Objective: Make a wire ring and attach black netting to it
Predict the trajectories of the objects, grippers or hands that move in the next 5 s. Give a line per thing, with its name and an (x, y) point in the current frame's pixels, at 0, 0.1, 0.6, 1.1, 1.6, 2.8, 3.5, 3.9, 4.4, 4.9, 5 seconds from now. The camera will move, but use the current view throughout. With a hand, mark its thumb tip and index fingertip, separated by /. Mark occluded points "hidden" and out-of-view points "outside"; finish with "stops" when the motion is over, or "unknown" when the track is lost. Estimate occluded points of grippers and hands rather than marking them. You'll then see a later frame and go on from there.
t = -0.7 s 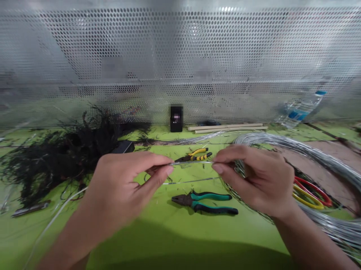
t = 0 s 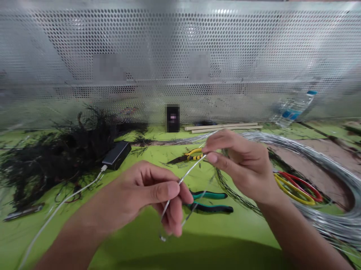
silver wire ring: (189, 187) (189, 168) (173, 162) (164, 171) (149, 192) (112, 187) (119, 183) (123, 185) (141, 175) (151, 178) (153, 181)
green and black handled pliers: (202, 202) (202, 202) (202, 202) (202, 202) (202, 202) (196, 200) (215, 194) (213, 203) (215, 192) (223, 194) (224, 197)
left hand: (187, 187)/(192, 208) (189, 189)/(194, 205) (174, 159)/(187, 162) (169, 157)/(170, 159) (168, 159)/(168, 160) (155, 150)/(156, 146) (174, 164)/(175, 170) (179, 168)/(178, 175) (186, 206)/(185, 200) (166, 215)/(178, 208) (166, 216)/(178, 211)
right hand: (205, 154)/(204, 155) (217, 146)/(216, 147) (194, 165)/(191, 171) (197, 179)/(194, 187) (194, 177)/(191, 180) (200, 212)/(204, 209) (227, 208)/(206, 197) (225, 218)/(212, 209) (217, 209)/(214, 209) (237, 217)/(226, 211) (236, 218)/(223, 211)

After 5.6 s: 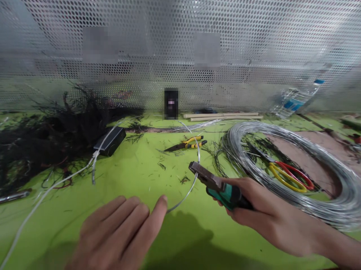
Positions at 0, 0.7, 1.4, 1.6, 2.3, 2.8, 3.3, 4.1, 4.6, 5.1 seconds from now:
silver wire ring: (146, 167) (169, 172) (146, 139) (181, 150) (191, 157) (184, 153) (173, 141) (146, 146) (168, 148) (187, 176)
green and black handled pliers: (214, 185) (207, 186) (203, 197) (203, 177) (203, 177) (203, 177) (203, 177) (218, 179) (200, 175) (203, 190)
left hand: (154, 214)/(164, 204) (157, 211)/(173, 213) (94, 147)/(111, 146) (106, 130)/(128, 140) (164, 135)/(174, 142) (170, 156)/(177, 169) (168, 147)/(172, 155) (163, 166)/(178, 156) (167, 159)/(177, 158) (186, 179)/(205, 186)

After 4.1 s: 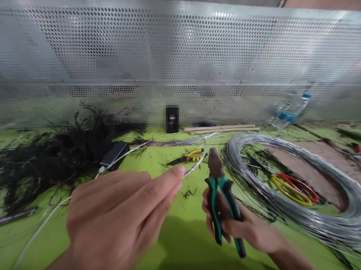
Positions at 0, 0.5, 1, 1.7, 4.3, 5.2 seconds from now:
silver wire ring: (155, 165) (174, 167) (191, 192) (192, 199) hidden (165, 161)
green and black handled pliers: (221, 194) (203, 190) (207, 205) (209, 211) (211, 222) (194, 193)
left hand: (169, 183)/(182, 174) (173, 177)/(182, 175) (190, 194)/(206, 200) (200, 198)/(205, 210) unknown
right hand: (219, 231)/(202, 202) (199, 221)/(188, 196) (198, 221)/(187, 185) (196, 223)/(189, 197) (198, 235)/(192, 213) (205, 210)/(202, 203)

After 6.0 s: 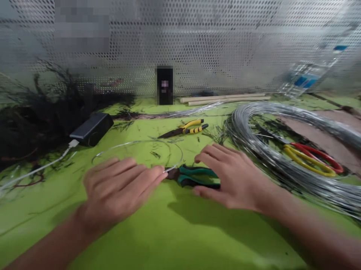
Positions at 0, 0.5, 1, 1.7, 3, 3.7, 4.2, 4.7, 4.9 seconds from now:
silver wire ring: (138, 161) (134, 159) (127, 154) (133, 169) (147, 184) (147, 182) (164, 206) (169, 208) (164, 202)
green and black handled pliers: (193, 177) (230, 172) (205, 166) (206, 180) (196, 204) (195, 201) (193, 201) (196, 199) (193, 197)
right hand: (191, 185)/(197, 166) (218, 196)/(215, 190) (192, 195)/(182, 186) (196, 215)/(179, 191) (197, 225)/(184, 211) (193, 224)/(190, 214) (188, 213)/(184, 206) stops

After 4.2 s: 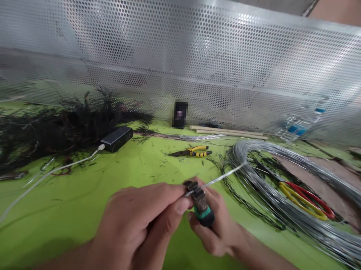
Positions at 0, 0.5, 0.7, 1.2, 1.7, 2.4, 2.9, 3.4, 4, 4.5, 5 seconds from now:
silver wire ring: (195, 187) (197, 189) (194, 187) (193, 188) (178, 167) (175, 158) (179, 158) (183, 155) (181, 154) (191, 150) (202, 142)
green and black handled pliers: (201, 208) (204, 206) (202, 205) (201, 207) (196, 197) (200, 209) stops
left hand: (182, 191)/(186, 217) (183, 192)/(178, 226) (184, 191)/(177, 224) (183, 193)/(179, 224) (171, 174)/(173, 187) (144, 137)/(148, 152) (141, 138)/(150, 148) (148, 138)/(139, 158) (151, 141)/(155, 147) (156, 147)/(159, 145) (154, 152)/(159, 147)
right hand: (195, 220)/(193, 210) (193, 217)/(193, 211) (193, 218)/(194, 212) (192, 219)/(196, 214) (197, 218)/(196, 208) (207, 179)/(214, 182) (211, 167)/(210, 173) (220, 156)/(226, 171) (206, 163)/(205, 167) (229, 155)/(223, 153) (245, 151)/(238, 167)

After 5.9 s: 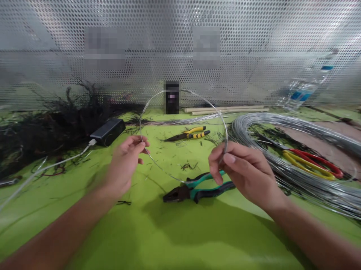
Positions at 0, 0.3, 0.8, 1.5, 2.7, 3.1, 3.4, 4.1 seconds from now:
silver wire ring: (183, 137) (185, 140) (177, 125) (180, 135) (145, 124) (137, 125) (148, 136) (156, 144)
left hand: (147, 143)/(148, 142) (148, 144)/(148, 142) (137, 132)/(139, 126) (146, 137)/(154, 136) (112, 114)/(120, 115) (122, 127)/(132, 122) (130, 133)/(139, 132) (138, 138)/(142, 144)
right hand: (224, 155)/(213, 163) (225, 168)/(212, 177) (210, 142)/(203, 140) (208, 138)/(208, 142) (203, 151)/(200, 152) (204, 151)/(207, 156) (179, 153)/(180, 162) (207, 154)/(206, 159)

